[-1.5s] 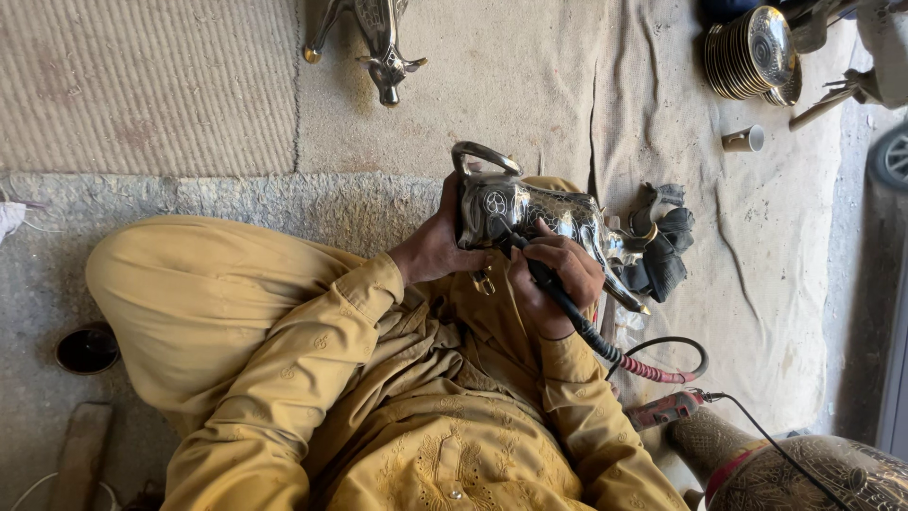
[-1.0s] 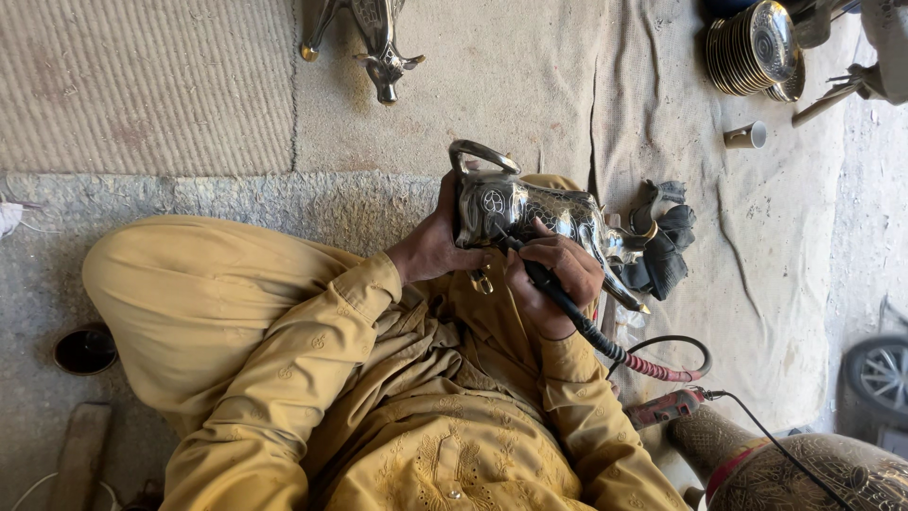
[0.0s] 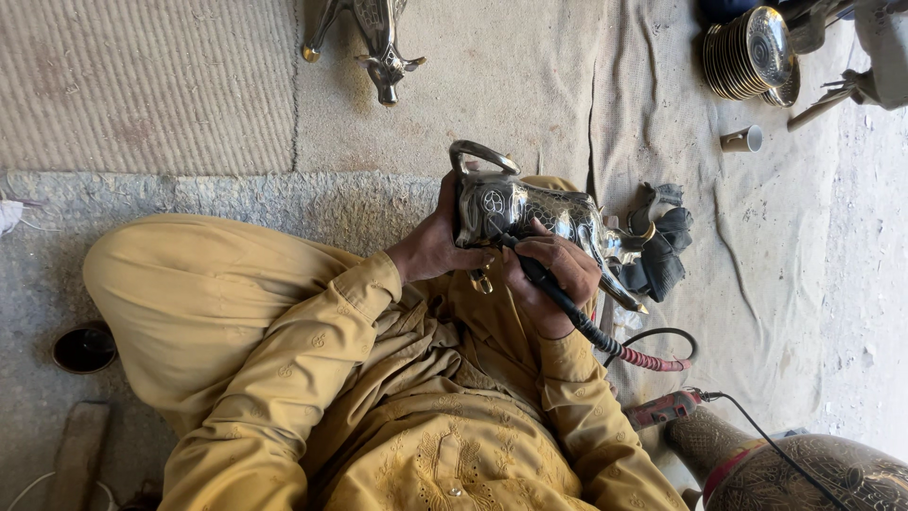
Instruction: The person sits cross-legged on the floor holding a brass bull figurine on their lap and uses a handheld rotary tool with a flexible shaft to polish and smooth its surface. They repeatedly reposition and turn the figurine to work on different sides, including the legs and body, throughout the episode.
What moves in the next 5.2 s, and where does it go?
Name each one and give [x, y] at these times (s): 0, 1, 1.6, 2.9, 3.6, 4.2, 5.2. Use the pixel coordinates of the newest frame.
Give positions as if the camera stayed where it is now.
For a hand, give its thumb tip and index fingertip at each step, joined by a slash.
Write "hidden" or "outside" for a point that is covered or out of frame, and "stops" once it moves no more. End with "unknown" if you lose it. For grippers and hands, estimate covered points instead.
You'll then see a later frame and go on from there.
engraved brass bull figurine: [541, 216] [542, 215] [542, 215] [486, 212] [440, 230] [433, 229] [427, 229]
black rotary tool with flexible shaft: [558, 294] [566, 295] [564, 298] [592, 316] [533, 276] [522, 251] [504, 257]
left hand: [494, 262]/[470, 160] [496, 261]/[473, 160] [496, 263]/[472, 159] [426, 237]/[432, 116] [419, 238]/[434, 136] [404, 241]/[420, 137] [407, 240]/[421, 137]
right hand: [508, 247]/[523, 246] [518, 244]/[533, 245] [517, 251]/[531, 254] [530, 277]/[551, 272] [476, 230]/[495, 231] [468, 201]/[483, 206] [447, 221]/[462, 222]

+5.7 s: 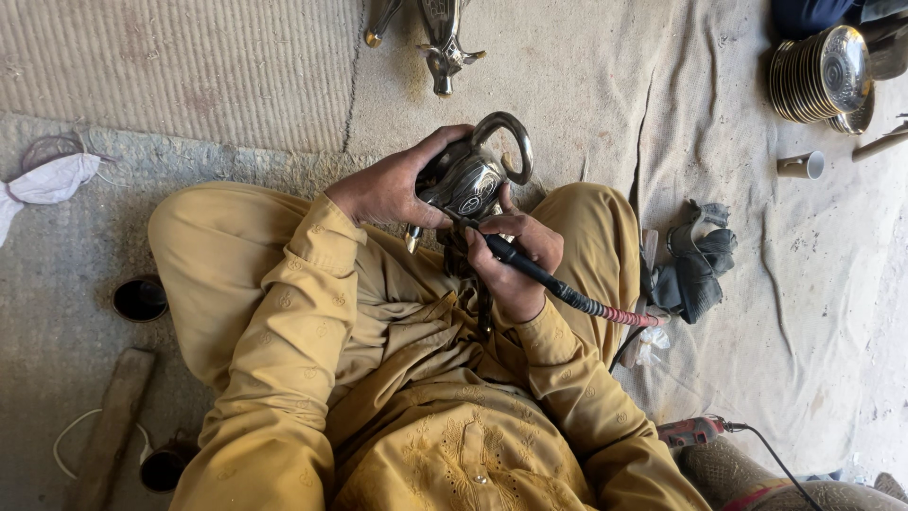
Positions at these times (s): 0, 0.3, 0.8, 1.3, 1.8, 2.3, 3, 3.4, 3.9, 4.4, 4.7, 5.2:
black rotary tool with flexible shaft: [528, 267] [555, 256] [564, 243] [560, 243] [552, 242] [552, 243] [547, 246] [546, 248] [539, 251] [537, 253] stops
right hand: [475, 230]/[485, 232] [505, 204]/[518, 211] [518, 192]/[528, 197] [511, 196]/[523, 201] [498, 200]/[510, 198] [499, 199]/[511, 202] [492, 203]/[506, 205] [489, 207]/[506, 209] [481, 214]/[494, 210] [480, 218]/[494, 214] [473, 220]/[485, 216] [471, 222]/[481, 218]

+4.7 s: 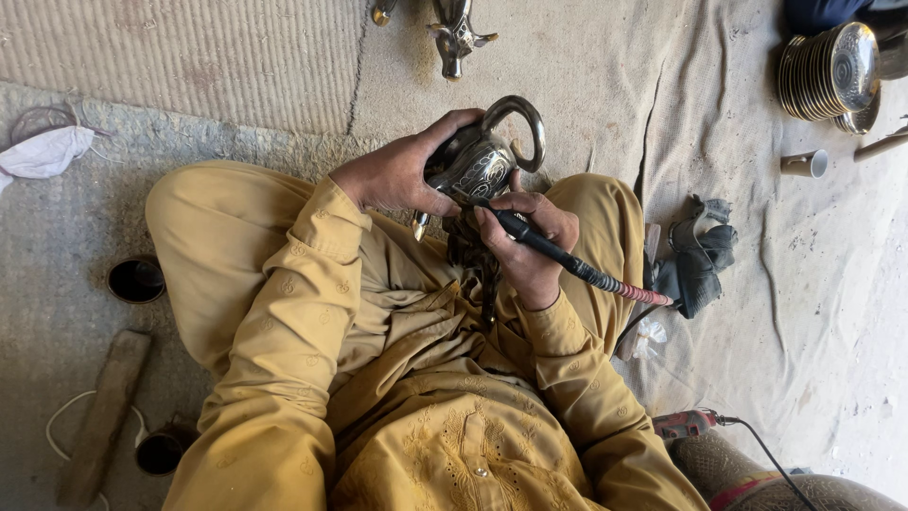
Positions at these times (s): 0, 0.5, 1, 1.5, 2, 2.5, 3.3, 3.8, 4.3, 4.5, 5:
engraved brass bull figurine: [468, 204] [468, 205] [467, 206] [481, 217] [481, 217] [480, 218] [476, 219] stops
black rotary tool with flexible shaft: [541, 243] [540, 245] [539, 247] [576, 232] [572, 233] [568, 233] [564, 237] [562, 240] [554, 240] stops
right hand: [483, 208]/[495, 205] [481, 210]/[491, 207] [483, 213]/[494, 210] [533, 188]/[543, 190] [524, 188]/[534, 191] [519, 191]/[529, 194] [508, 196]/[520, 199] [505, 201]/[519, 202] [499, 204]/[512, 205] [502, 204]/[513, 209] [494, 210]/[506, 210]

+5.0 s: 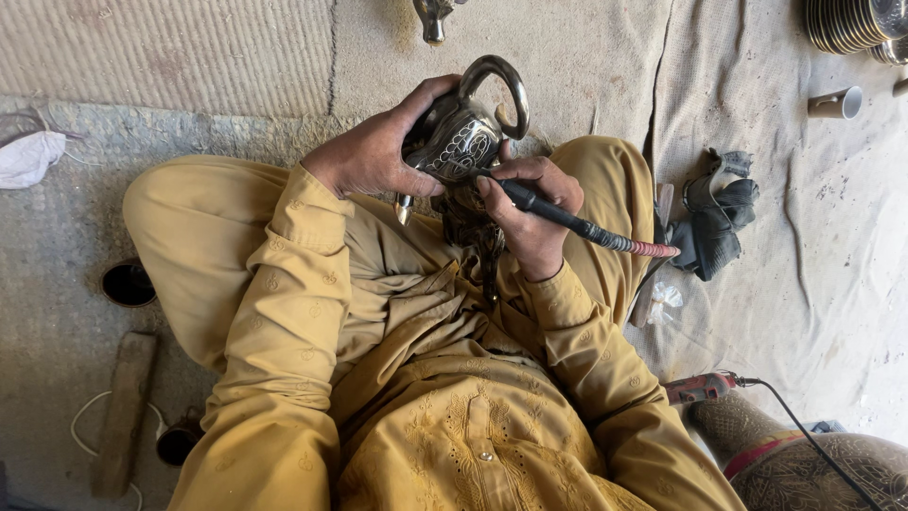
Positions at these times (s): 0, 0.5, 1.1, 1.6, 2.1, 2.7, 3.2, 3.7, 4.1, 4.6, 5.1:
engraved brass bull figurine: [461, 193] [460, 194] [459, 193] [461, 185] [469, 170] [484, 224] stops
black rotary tool with flexible shaft: [548, 210] [542, 215] [541, 214] [584, 213] [601, 206] [599, 272] [585, 242] [586, 236] [590, 237] [582, 230] [581, 228]
left hand: [440, 195]/[462, 80] [439, 193]/[460, 78] [439, 193]/[459, 76] [420, 176]/[432, 66] [416, 147]/[434, 52] [459, 191]/[497, 110] [467, 185]/[495, 104] [453, 181]/[493, 102] [443, 182]/[487, 106] stops
right hand: [485, 179]/[498, 178] [482, 187]/[493, 189] [481, 184]/[495, 184] [521, 174]/[532, 176] [541, 172]/[554, 167] [541, 225]/[561, 225] [529, 185]/[546, 189] [531, 184]/[548, 192] [533, 181]/[548, 187] [526, 182]/[542, 185] [523, 182]/[539, 185]

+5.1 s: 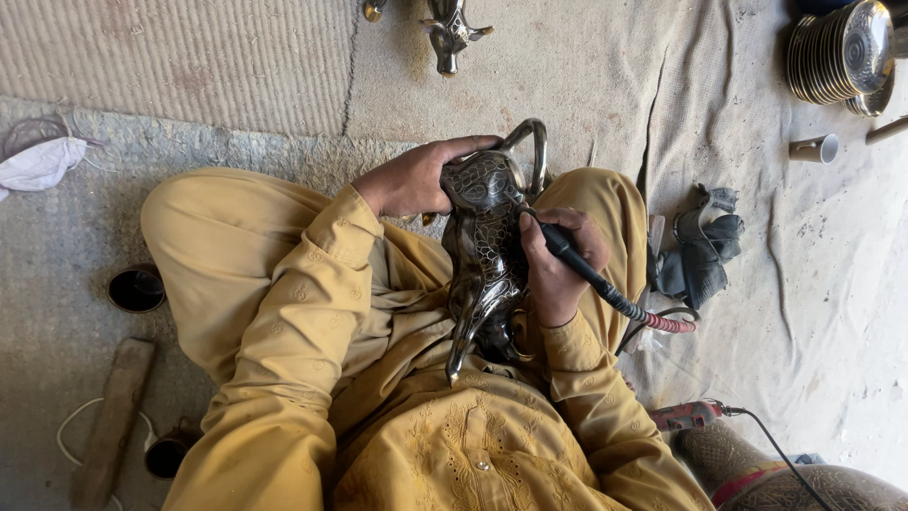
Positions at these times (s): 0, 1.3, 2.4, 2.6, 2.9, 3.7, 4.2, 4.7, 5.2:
right hand: [525, 215]/[540, 220] [511, 221]/[529, 219] [499, 223]/[516, 220] [498, 227]/[514, 224] [497, 226]/[513, 221] [541, 223]/[550, 227] [539, 215]/[549, 215] [541, 220]/[551, 222] [545, 220]/[555, 224]

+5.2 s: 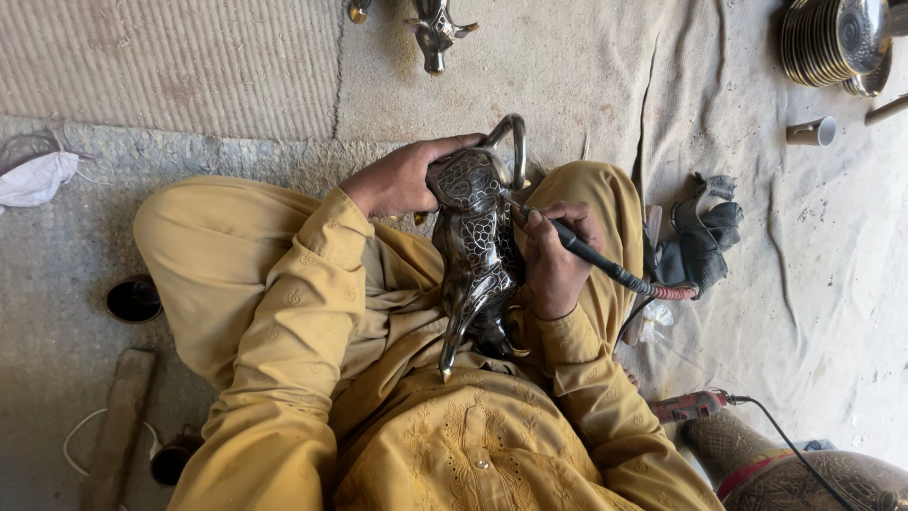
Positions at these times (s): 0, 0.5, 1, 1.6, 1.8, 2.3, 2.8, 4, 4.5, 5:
engraved brass bull figurine: [475, 243] [470, 238] [466, 230] [480, 232] [471, 231] [463, 232] [469, 229] [521, 232] [479, 245] [479, 242]
black rotary tool with flexible shaft: [587, 254] [619, 261] [652, 256] [658, 264] [663, 268] [669, 272] [663, 266] [670, 317] [624, 318] [626, 312]
left hand: [450, 206]/[486, 139] [451, 197]/[482, 136] [452, 178]/[472, 130] [472, 271]/[445, 187] [434, 275]/[432, 210] [413, 287]/[432, 237] [433, 272]/[428, 209] [492, 156]/[540, 192] [475, 178]/[508, 214] [481, 171]/[508, 211]
right hand: [538, 215]/[549, 219] [577, 218]/[586, 219] [612, 213]/[621, 215] [616, 216]/[621, 217] [625, 219]/[627, 220] [635, 220]/[640, 221] [625, 217]/[631, 220] [624, 275]/[641, 275] [580, 274]/[599, 277] [581, 260]/[599, 263]

